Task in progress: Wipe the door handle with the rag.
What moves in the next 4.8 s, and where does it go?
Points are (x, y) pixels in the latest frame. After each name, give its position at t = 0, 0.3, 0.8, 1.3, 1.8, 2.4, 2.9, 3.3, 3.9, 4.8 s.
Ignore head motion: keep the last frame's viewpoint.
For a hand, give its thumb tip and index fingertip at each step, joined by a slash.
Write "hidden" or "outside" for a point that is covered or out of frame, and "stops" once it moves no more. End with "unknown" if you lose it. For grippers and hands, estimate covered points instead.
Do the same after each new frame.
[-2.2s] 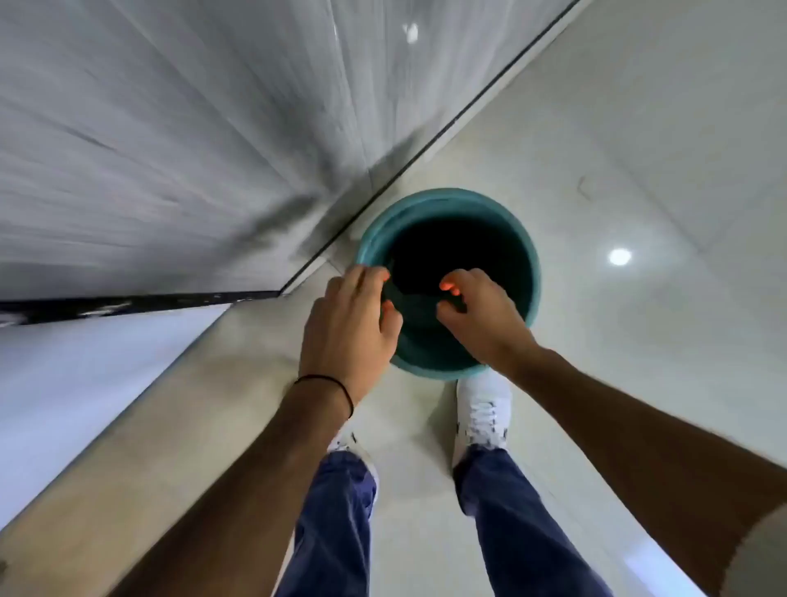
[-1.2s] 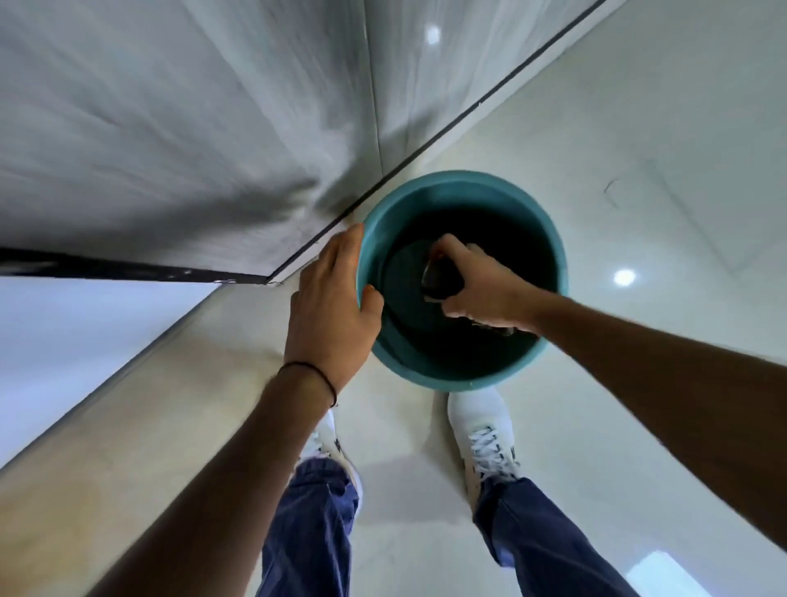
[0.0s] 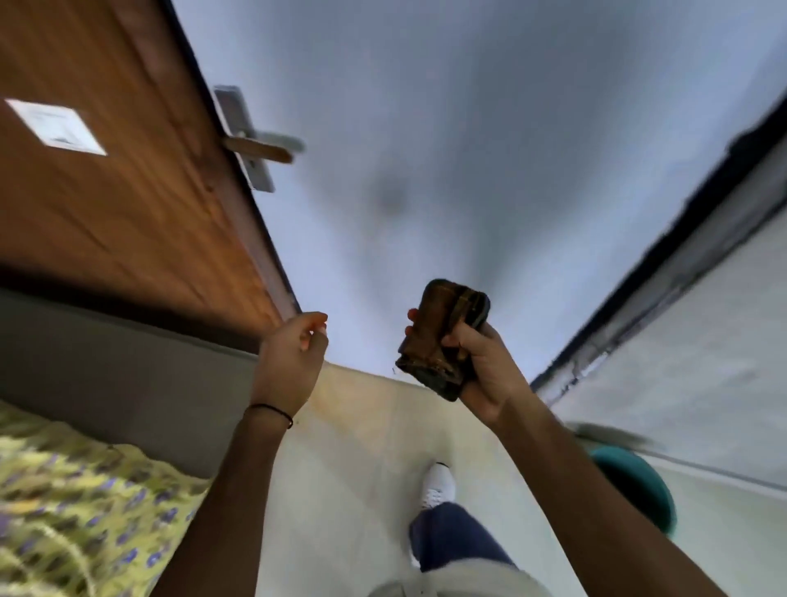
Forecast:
folded dark brown rag: (443, 337) (365, 216) (270, 137) (268, 149) (255, 145) (262, 146) (276, 149) (264, 147) (282, 157) (242, 172)
left hand: (319, 331)/(325, 319) (262, 251)/(268, 242) (201, 166)/(167, 151) (202, 139)/(149, 121) stops
right hand: (442, 344)/(423, 312) (368, 222)/(357, 211) (282, 156)/(271, 121) (258, 154)/(254, 131) (245, 148)/(244, 123) (252, 157)/(245, 135) (267, 164)/(256, 140) (255, 159)/(246, 138) (279, 174)/(269, 145) (239, 169)/(244, 163)

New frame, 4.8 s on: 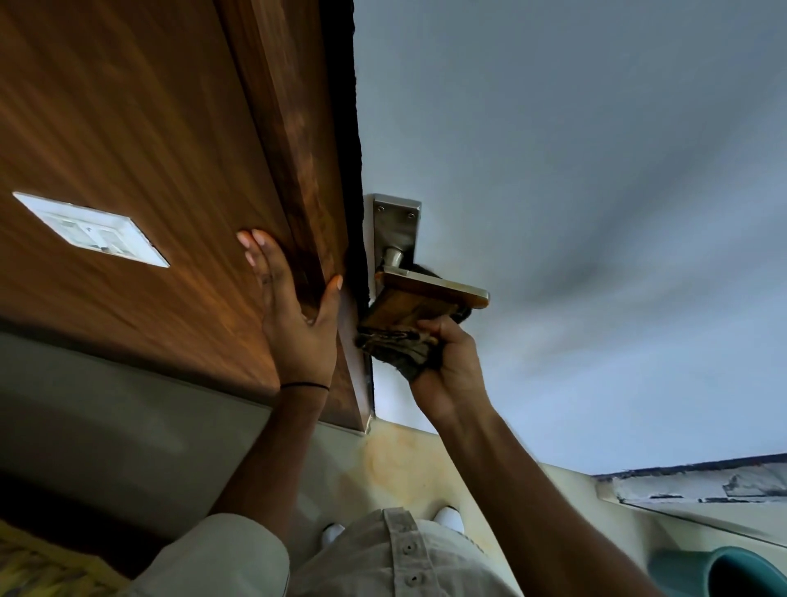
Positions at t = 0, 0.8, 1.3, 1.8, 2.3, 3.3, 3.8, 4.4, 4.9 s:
folded dark brown rag: (408, 325) (483, 298) (483, 309) (458, 301) (446, 294) (472, 315) (431, 392) (362, 344) (390, 276)
left hand: (337, 274)/(257, 241) (336, 273)/(255, 243) (341, 272)/(262, 245) (340, 271)/(263, 244) (340, 271)/(263, 241) (337, 272)/(256, 242) (343, 333)/(346, 329) (351, 333)/(350, 313) (388, 283)/(368, 257)
right hand: (410, 329)/(402, 302) (490, 332)/(478, 277) (472, 334)/(460, 282) (441, 323)/(428, 275) (431, 317)/(413, 272) (482, 341)/(469, 297) (440, 392)/(432, 381) (480, 309)/(481, 282) (473, 280)/(470, 305)

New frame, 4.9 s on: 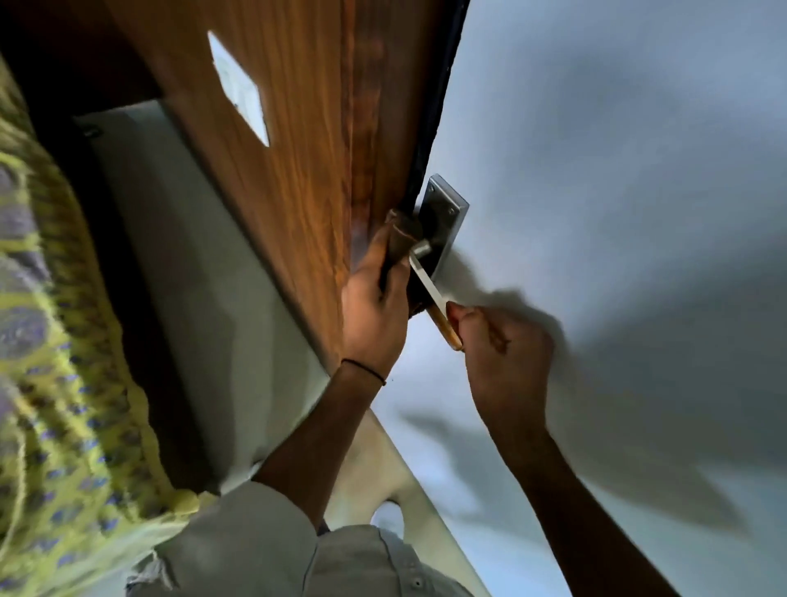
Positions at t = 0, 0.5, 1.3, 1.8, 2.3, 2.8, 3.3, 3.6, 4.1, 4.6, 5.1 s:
folded dark brown rag: (403, 256) (416, 282) (407, 273) (399, 262) (425, 292) (414, 285) (417, 316) (419, 303) (421, 226) (430, 300) (408, 266)
left hand: (395, 260)/(397, 227) (419, 301)/(411, 256) (413, 281)/(407, 264) (404, 265)/(404, 256) (432, 299)/(429, 272) (421, 284)/(417, 264) (397, 289)/(409, 280) (388, 272)/(404, 271) (406, 226)/(403, 228) (447, 340)/(460, 298) (424, 303)/(426, 258)
right hand: (467, 307)/(454, 332) (472, 313)/(462, 340) (477, 314)/(459, 340) (480, 311)/(455, 329) (519, 291)/(451, 306) (520, 288)/(447, 311) (506, 292)/(452, 303) (515, 304)/(456, 328) (513, 302)/(456, 328) (526, 311)/(459, 317) (535, 300)/(481, 305)

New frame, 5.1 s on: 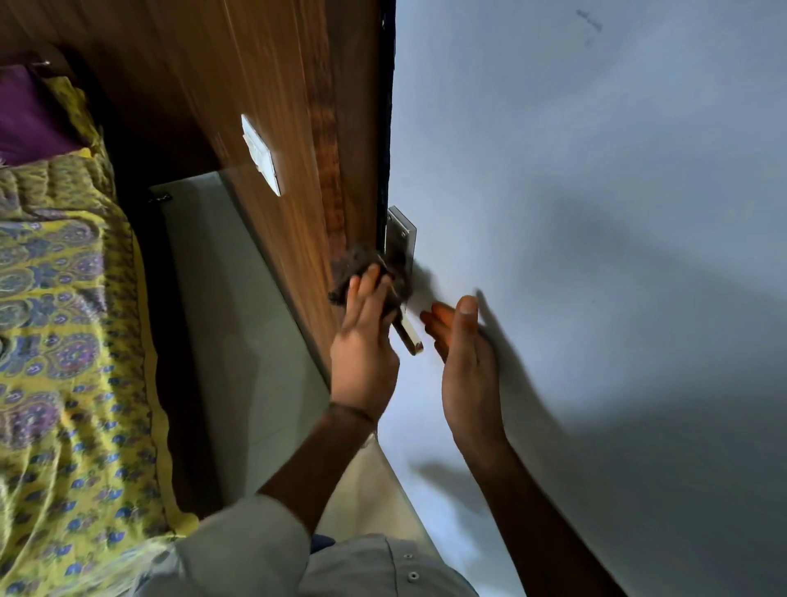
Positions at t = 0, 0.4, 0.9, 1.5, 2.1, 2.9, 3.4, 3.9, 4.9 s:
folded dark brown rag: (366, 281) (392, 332) (396, 379) (405, 325) (395, 318) (367, 339) (347, 316) (394, 357) (323, 316)
left hand: (381, 313)/(382, 274) (372, 316)/(387, 310) (368, 353)/(381, 342) (363, 273)/(365, 259) (364, 275)/(369, 263) (344, 268)/(372, 261) (333, 268)/(374, 259) (337, 267)/(373, 261) (315, 290)/(355, 307)
right hand: (465, 305)/(424, 311) (456, 291)/(412, 310) (440, 367)/(402, 359) (402, 335)/(404, 306) (401, 330)/(393, 300) (366, 334)/(373, 316) (354, 319)/(351, 291) (384, 372)/(397, 339) (311, 324)/(321, 295)

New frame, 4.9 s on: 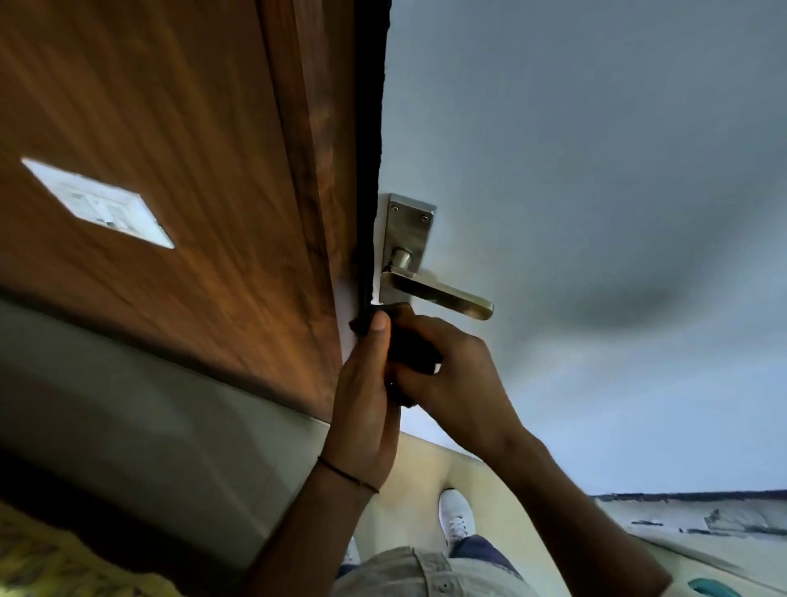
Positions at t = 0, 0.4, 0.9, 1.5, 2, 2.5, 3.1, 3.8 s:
folded dark brown rag: (401, 345) (426, 293) (409, 276) (394, 271) (468, 303) (415, 305) (432, 296) (412, 299)
left hand: (386, 324)/(408, 316) (410, 273)/(389, 259) (422, 275)/(371, 273) (408, 269)/(372, 264) (490, 297)/(451, 270) (384, 298)/(383, 285) (398, 296)/(420, 272) (388, 288)/(394, 265)
right hand: (397, 360)/(386, 326) (488, 286)/(457, 294) (503, 273)/(458, 285) (499, 272)/(465, 292) (501, 267)/(479, 280) (532, 276)/(496, 281) (563, 278)/(522, 261) (481, 305)/(459, 279)

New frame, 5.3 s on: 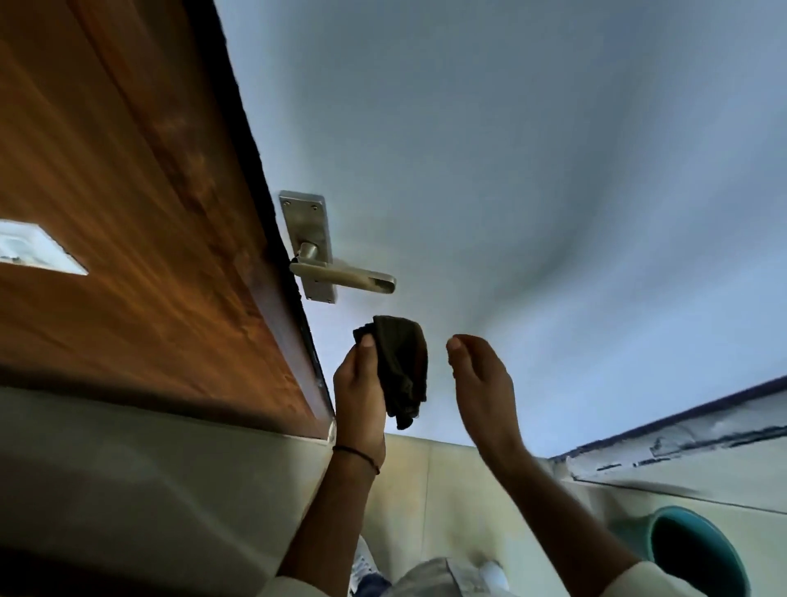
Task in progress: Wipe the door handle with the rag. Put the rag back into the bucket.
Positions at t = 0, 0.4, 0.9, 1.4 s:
folded dark brown rag: (397, 364) (598, 472) outside outside
left hand: (371, 335)/(393, 337) (603, 394)/(630, 438) outside outside
right hand: (457, 340)/(443, 342) (588, 458)/(576, 426) outside outside

